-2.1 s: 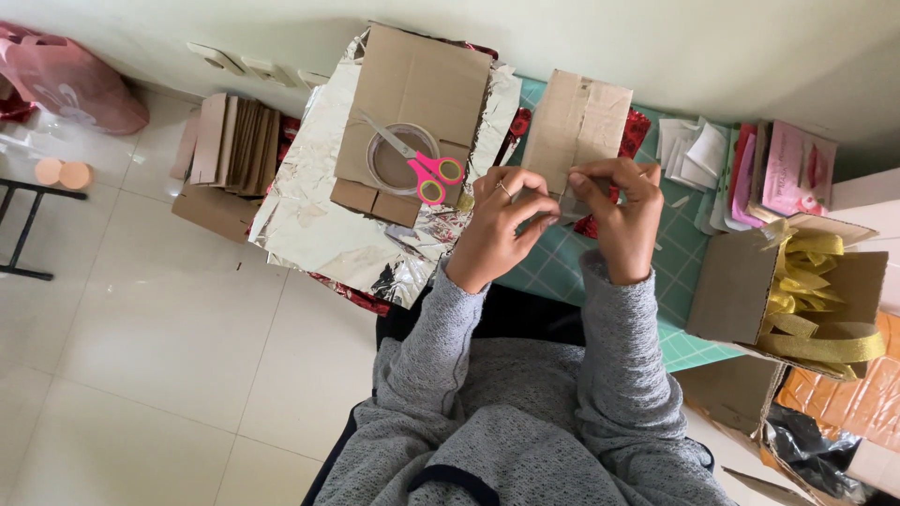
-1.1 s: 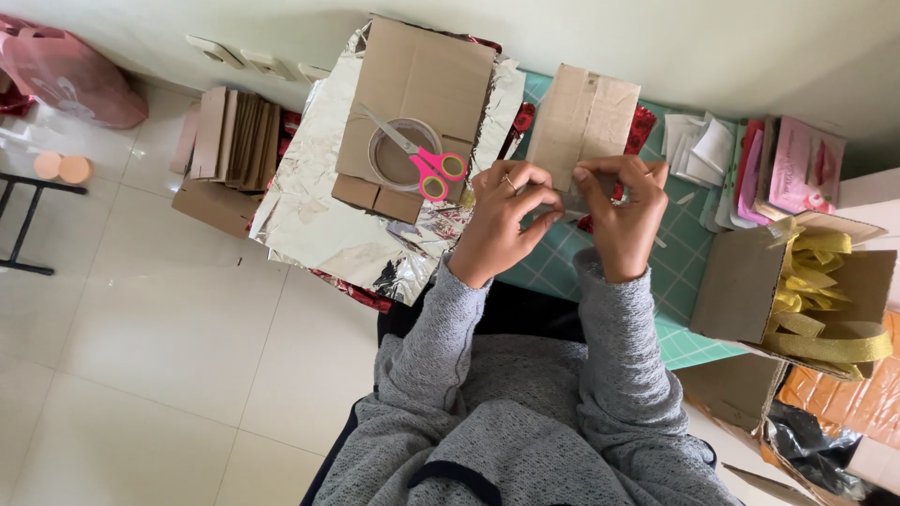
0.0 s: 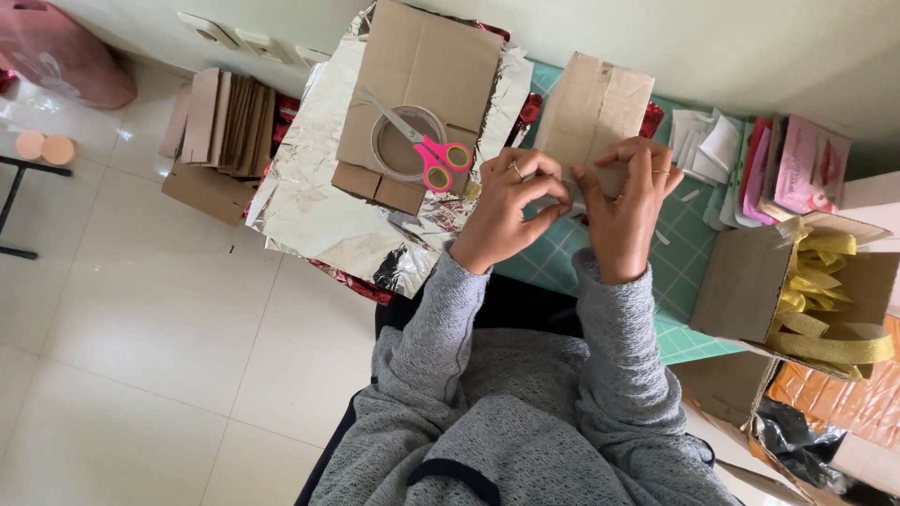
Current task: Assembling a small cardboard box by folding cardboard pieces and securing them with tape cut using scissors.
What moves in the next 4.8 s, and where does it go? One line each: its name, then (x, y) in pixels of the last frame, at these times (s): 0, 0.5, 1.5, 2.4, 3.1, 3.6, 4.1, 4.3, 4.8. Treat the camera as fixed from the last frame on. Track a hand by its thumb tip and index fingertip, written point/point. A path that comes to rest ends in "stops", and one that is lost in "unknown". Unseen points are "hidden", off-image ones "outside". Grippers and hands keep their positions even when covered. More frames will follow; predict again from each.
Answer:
small cardboard box: (593, 124) (593, 125) (597, 120) (597, 122) (630, 99) (633, 128) (620, 113) (606, 133) (592, 154)
left hand: (569, 208)/(564, 207) (566, 206)/(562, 205) (565, 203)/(574, 172) (581, 175)/(548, 116) (580, 197)/(563, 114) (580, 193)/(555, 163) (549, 197)/(554, 117) (545, 219)/(548, 112) (574, 222)/(572, 146)
right hand: (574, 159)/(602, 166) (561, 171)/(600, 160) (562, 188)/(577, 168) (575, 191)/(587, 159) (619, 208)/(718, 150) (643, 218)/(658, 202) (596, 205)/(692, 152) (588, 215)/(653, 159) (579, 228)/(626, 182)

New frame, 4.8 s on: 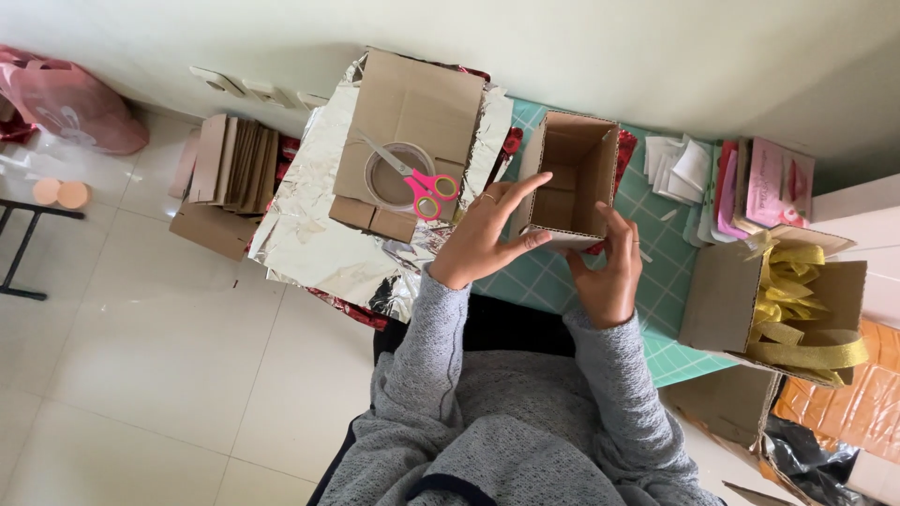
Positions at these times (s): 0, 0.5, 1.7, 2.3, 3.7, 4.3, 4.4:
small cardboard box: (570, 180) (567, 184) (560, 196) (557, 194) (552, 194) (565, 193) (565, 193)
left hand: (554, 242)/(549, 173) (537, 217)/(520, 174) (536, 274)/(519, 183) (531, 268)/(528, 182) (528, 262)/(527, 180) (546, 275)/(532, 172) (552, 283)/(539, 175)
right hand: (564, 249)/(603, 204) (594, 243)/(623, 214) (566, 266)/(610, 215) (552, 249)/(604, 135) (571, 172)/(583, 137) (599, 197)/(639, 142) (620, 213)/(660, 155)

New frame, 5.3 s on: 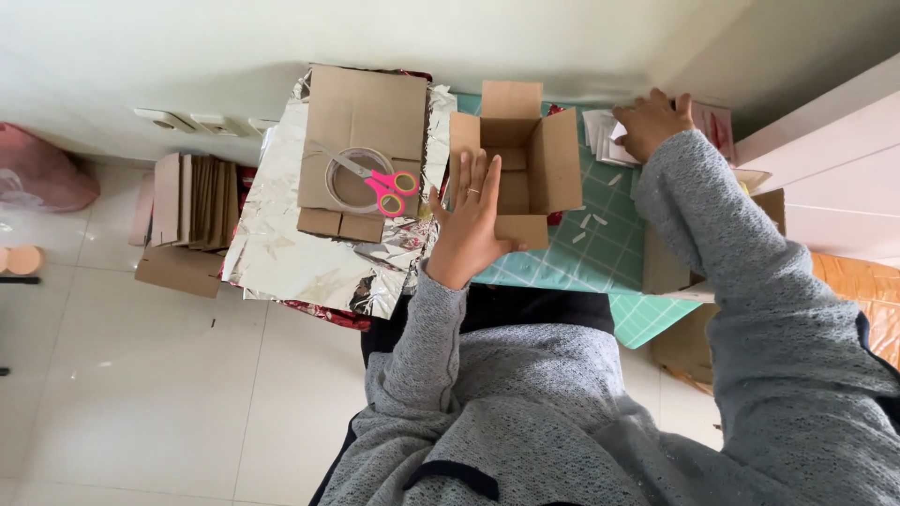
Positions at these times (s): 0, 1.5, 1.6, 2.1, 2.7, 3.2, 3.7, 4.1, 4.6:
small white and green sachet: hidden (527, 173) (517, 181) (502, 193) (509, 198) stops
right hand: (619, 141)/(614, 113) (537, 193)/(518, 159) (523, 200)/(512, 169) (519, 202)/(510, 182) (536, 197)/(526, 188) (641, 123)/(634, 87) (634, 149)/(620, 115) (629, 149)/(618, 120) (616, 125)/(618, 102)

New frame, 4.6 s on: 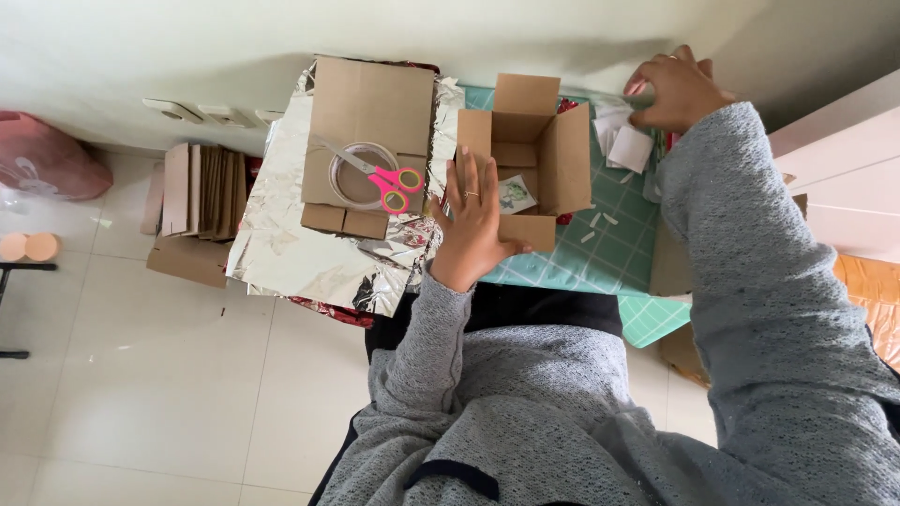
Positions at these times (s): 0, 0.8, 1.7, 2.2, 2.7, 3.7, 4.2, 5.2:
small white and green sachet: (640, 98) (600, 120) (515, 166) (510, 169) (515, 171) (515, 171) (515, 171) hidden
left hand: (537, 251)/(490, 160) (535, 251)/(488, 160) (537, 253)/(481, 157) (528, 255)/(487, 159) (533, 260)/(477, 151) (523, 232)/(469, 152) (521, 198)/(461, 143) (525, 225)/(519, 168)
right hand: (629, 121)/(632, 97) (598, 145)/(591, 105) (546, 161)/(540, 157) (531, 160)/(527, 156) (574, 141)/(602, 86) (558, 93)/(548, 82) (561, 113)/(545, 125) (540, 151)/(542, 114)

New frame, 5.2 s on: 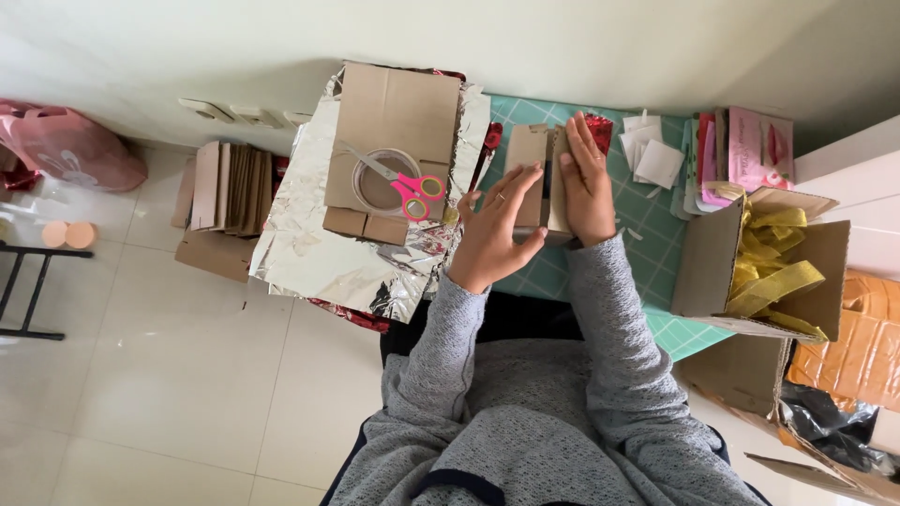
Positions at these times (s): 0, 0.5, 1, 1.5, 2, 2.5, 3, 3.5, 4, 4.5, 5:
left hand: (545, 231)/(542, 173) (543, 221)/(544, 190) (542, 217)/(544, 186) (547, 213)/(551, 172) (546, 216)/(549, 170) (546, 214)/(536, 171) (547, 212)/(537, 167) (544, 216)/(537, 166) (544, 221)/(538, 168) (549, 227)/(537, 167) (521, 239)/(517, 172)
right hand: (565, 156)/(568, 120) (557, 158)/(563, 121) (555, 155)/(559, 122) (552, 152)/(549, 116) (555, 159)/(543, 124) (555, 154)/(541, 125) (552, 152)/(554, 118) (547, 173)/(541, 140) (544, 192)/(536, 157) (538, 198)/(537, 158) (539, 188)/(541, 149)

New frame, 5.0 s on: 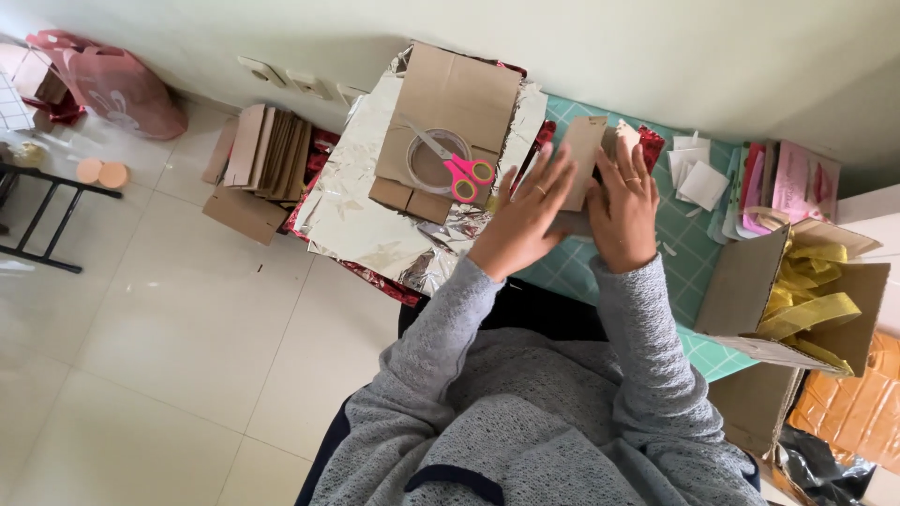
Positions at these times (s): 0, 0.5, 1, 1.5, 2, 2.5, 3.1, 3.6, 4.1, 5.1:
pink-handled scissors: (453, 163) (455, 163) (459, 164) (504, 163) (642, 204) (619, 202) (648, 214) (657, 198) (674, 179) (602, 267)
clear tape roll: (437, 160) (437, 160) (441, 158) (459, 169) (539, 217) (543, 223) (569, 252) (554, 280) (556, 288) (524, 275)
left hand: (564, 233)/(576, 166) (459, 210)/(395, 153) (455, 186)/(406, 147) (492, 193)/(453, 127) (552, 258)/(545, 164) (566, 252)/(553, 166) (587, 267)/(582, 208) (578, 277)/(586, 226) (565, 294)/(590, 226) (538, 292)/(572, 225)
right hand: (591, 186)/(599, 149) (472, 193)/(473, 170) (467, 192)/(475, 163) (496, 205)/(509, 164) (555, 220)/(593, 188) (557, 202)/(588, 190) (575, 193)/(615, 199) (585, 198)/(630, 202) (616, 211)/(629, 188) (618, 315)/(599, 276)

